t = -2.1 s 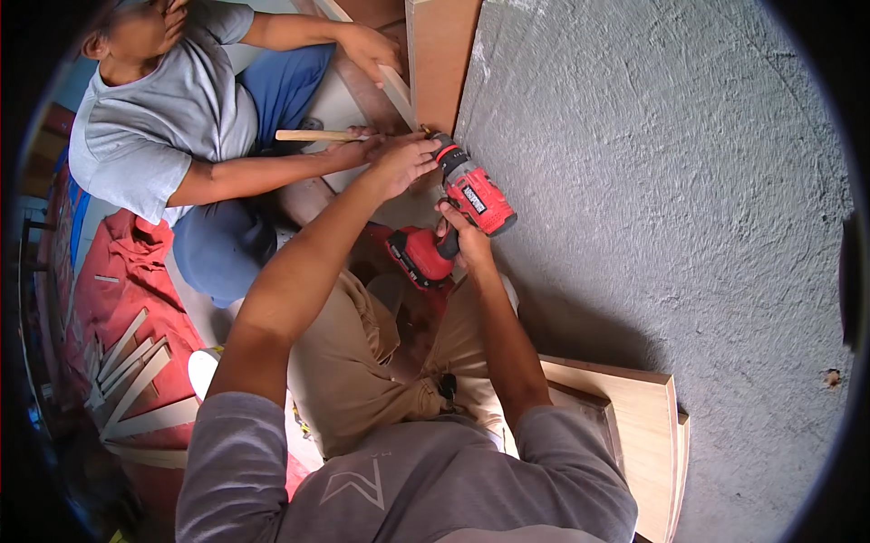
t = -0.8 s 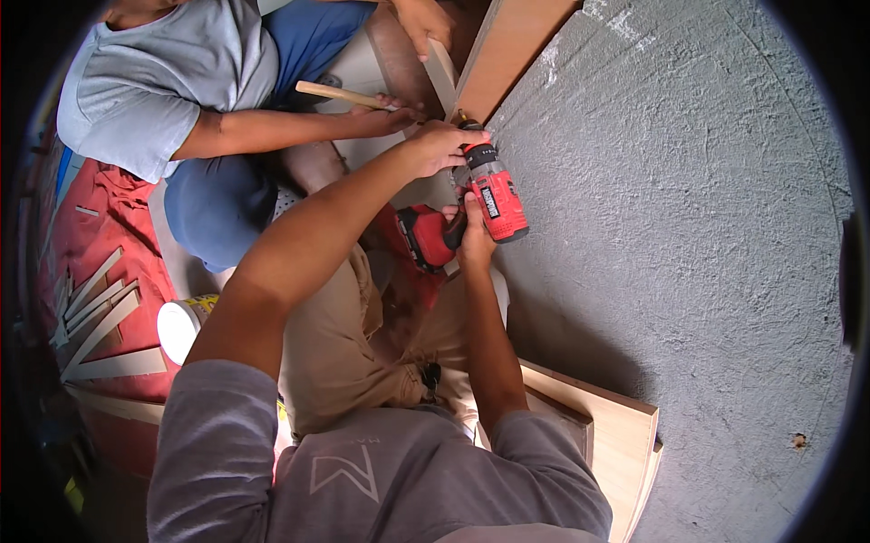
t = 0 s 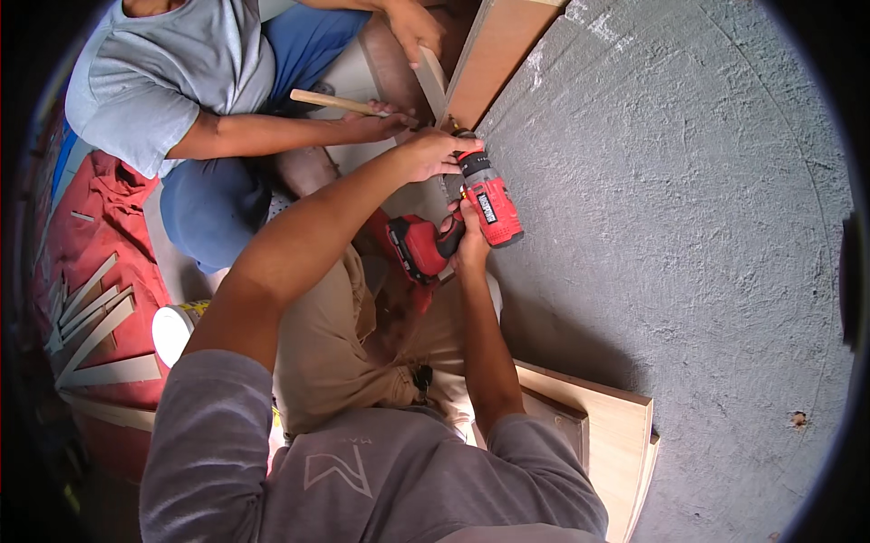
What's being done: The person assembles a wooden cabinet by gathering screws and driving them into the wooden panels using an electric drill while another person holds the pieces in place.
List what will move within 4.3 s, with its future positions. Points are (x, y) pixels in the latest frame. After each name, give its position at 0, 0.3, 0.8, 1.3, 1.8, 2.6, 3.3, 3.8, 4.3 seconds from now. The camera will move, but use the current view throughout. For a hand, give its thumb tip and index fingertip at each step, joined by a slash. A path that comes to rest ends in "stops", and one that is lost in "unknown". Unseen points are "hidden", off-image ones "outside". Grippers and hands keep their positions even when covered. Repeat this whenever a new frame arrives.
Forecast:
left hand: (483, 145)/(480, 147) (485, 139)/(479, 147) (460, 113)/(459, 118) (456, 117)/(458, 125) (456, 125)/(459, 129) (481, 142)/(476, 144) stops

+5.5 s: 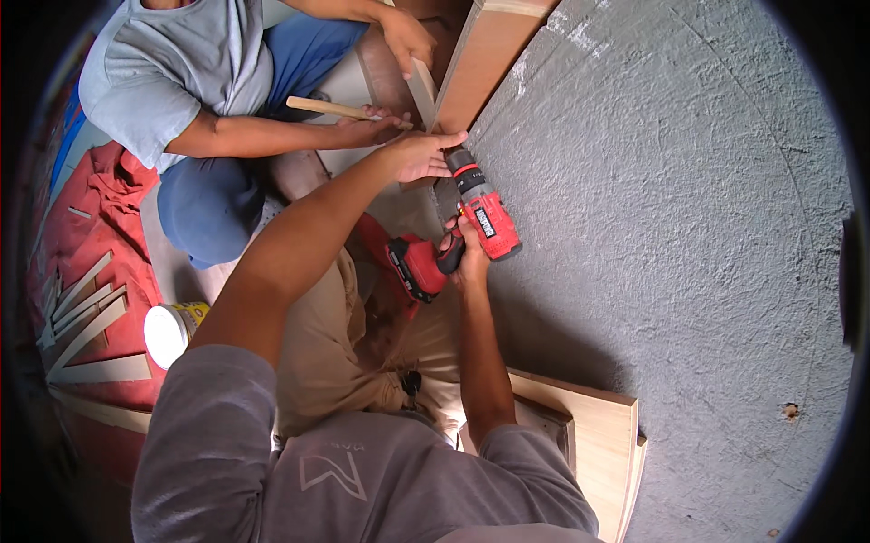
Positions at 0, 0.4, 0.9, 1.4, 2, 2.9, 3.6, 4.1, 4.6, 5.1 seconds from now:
red cordless drill: (483, 225) (480, 221) (476, 246) (439, 255) (429, 270) (429, 270) (432, 270) (435, 270) (441, 271) (452, 266)
left hand: (464, 139)/(462, 153) (455, 131)/(451, 137) (445, 150)/(442, 153) (379, 164)/(379, 167) (396, 154)/(404, 161) (390, 158)/(396, 163) (402, 162)/(408, 171) (407, 161)/(413, 169) (414, 162)/(418, 170) (427, 157)/(434, 164)
right hand: (464, 219)/(454, 223) (465, 219)/(457, 220) (457, 243)/(455, 234) (417, 255)/(415, 241) (403, 271)/(405, 254) (399, 272)/(405, 252) (403, 269)/(408, 252) (404, 266)/(411, 249) (410, 266)/(417, 249) (421, 258)/(428, 244)

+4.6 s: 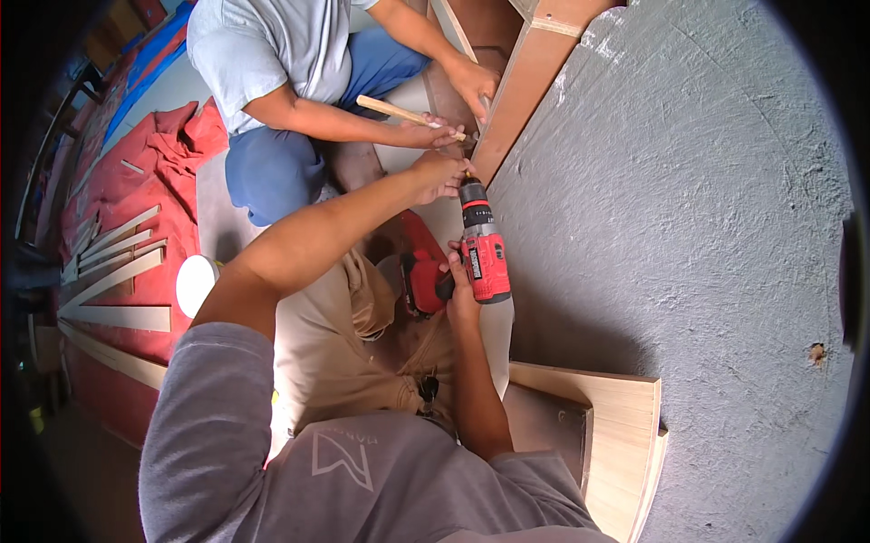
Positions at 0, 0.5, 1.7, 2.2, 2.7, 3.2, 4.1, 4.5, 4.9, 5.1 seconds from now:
red cordless drill: (483, 265) (493, 261) (519, 227) stops
left hand: (470, 163)/(473, 171) (482, 160)/(487, 168) (503, 140)/(507, 144) (503, 139)/(508, 141) (504, 139)/(509, 142) (501, 137)/(505, 141) (526, 152)/(521, 159) stops
right hand: (454, 254)/(463, 242) (466, 249)/(474, 239) (494, 224)/(504, 212) (495, 221)/(505, 208) (496, 220)/(506, 208) (497, 223)/(503, 208) (494, 222)/(498, 216) stops

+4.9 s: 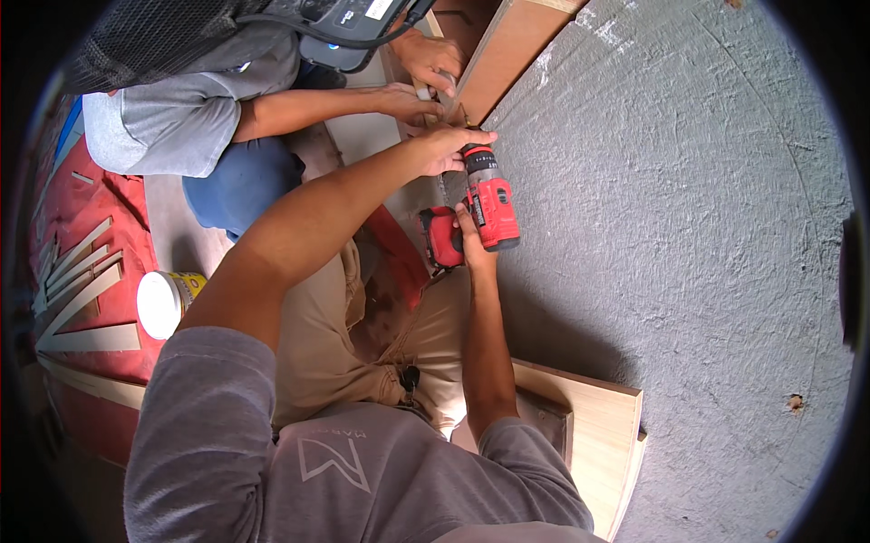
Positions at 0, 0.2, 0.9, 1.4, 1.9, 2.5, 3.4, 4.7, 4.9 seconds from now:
red cordless drill: (489, 213) (488, 211) (491, 207) (492, 211) (492, 211) (491, 210) (489, 209) (484, 209) (477, 237)
left hand: (496, 138)/(488, 141) (496, 136)/(487, 137) (498, 134)/(489, 139) (502, 136)/(490, 140) (503, 136)/(489, 140) (502, 135)/(489, 139) (498, 133)/(486, 137) (477, 128)/(470, 142) (445, 172)/(444, 167)
right hand: (458, 208)/(464, 207) (459, 206)/(463, 208) (462, 202)/(465, 197) (462, 206)/(465, 207) (462, 204)/(465, 208) (461, 203)/(464, 205) (461, 201)/(464, 204) (458, 209)/(464, 201) (450, 230)/(456, 223)

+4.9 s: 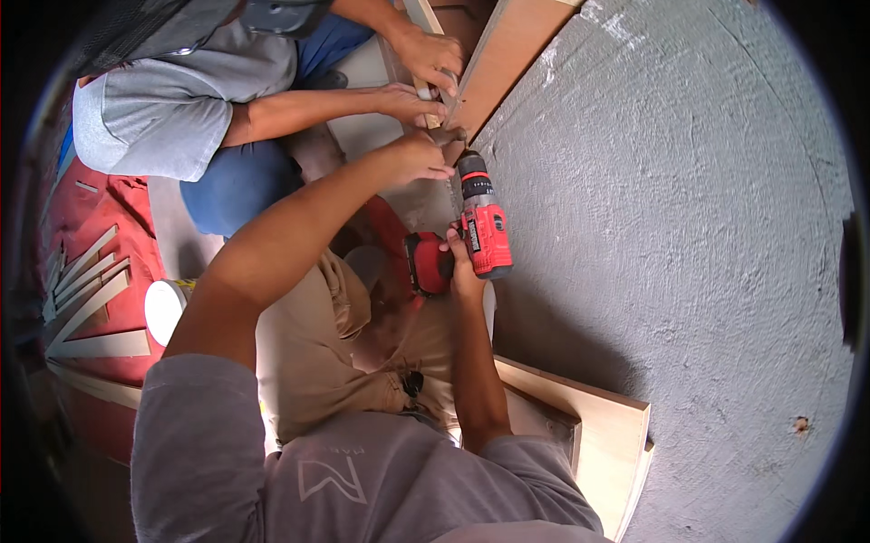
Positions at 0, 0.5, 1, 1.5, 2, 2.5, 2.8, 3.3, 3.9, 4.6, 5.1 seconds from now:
red cordless drill: (483, 236) (479, 246) (474, 246) (472, 242) (460, 228) (480, 220) (479, 218) (486, 217) stops
left hand: (448, 169)/(447, 163) (439, 139)/(437, 129) (443, 125)/(449, 122) (446, 121)/(454, 118) (452, 125)/(461, 135) (461, 121)/(472, 130) (456, 122)/(467, 130) (457, 123)/(468, 129) (459, 120)/(470, 128) (489, 132)/(487, 145) (494, 135)/(489, 144)
right hand: (454, 229)/(461, 222) (447, 239)/(456, 228) (442, 242)/(451, 232) (440, 242)/(446, 231) (433, 231)/(440, 224) (458, 219)/(467, 210) (460, 221)/(467, 213) (462, 219)/(470, 214) (463, 218)/(470, 210) (464, 218)/(470, 212) (467, 215)/(469, 218)

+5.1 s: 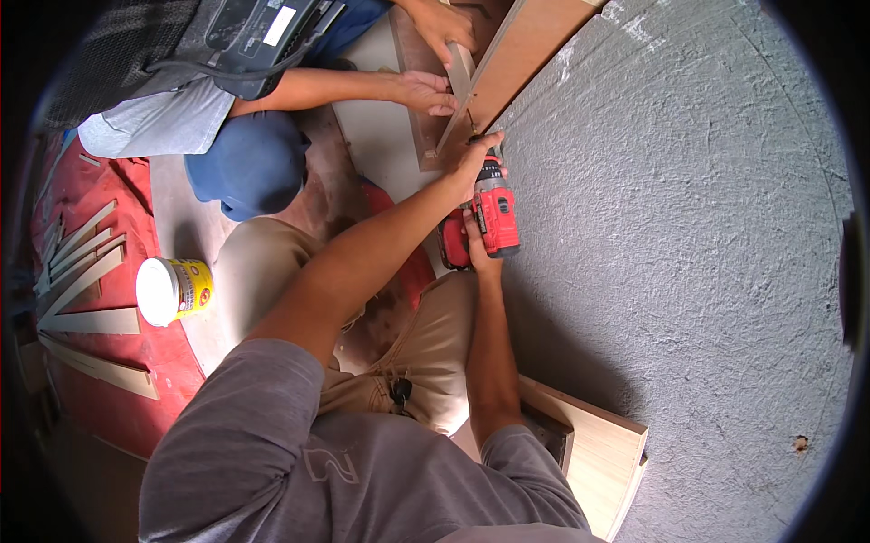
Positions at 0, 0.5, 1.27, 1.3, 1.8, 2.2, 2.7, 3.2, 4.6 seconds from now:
left hand: (502, 135)/(496, 143) (501, 133)/(495, 142) (499, 130)/(494, 140) (499, 130)/(494, 140) (498, 127)/(493, 138) (498, 127)/(492, 138) (496, 125)/(492, 134) (496, 125)/(491, 134) (480, 127)/(467, 101)

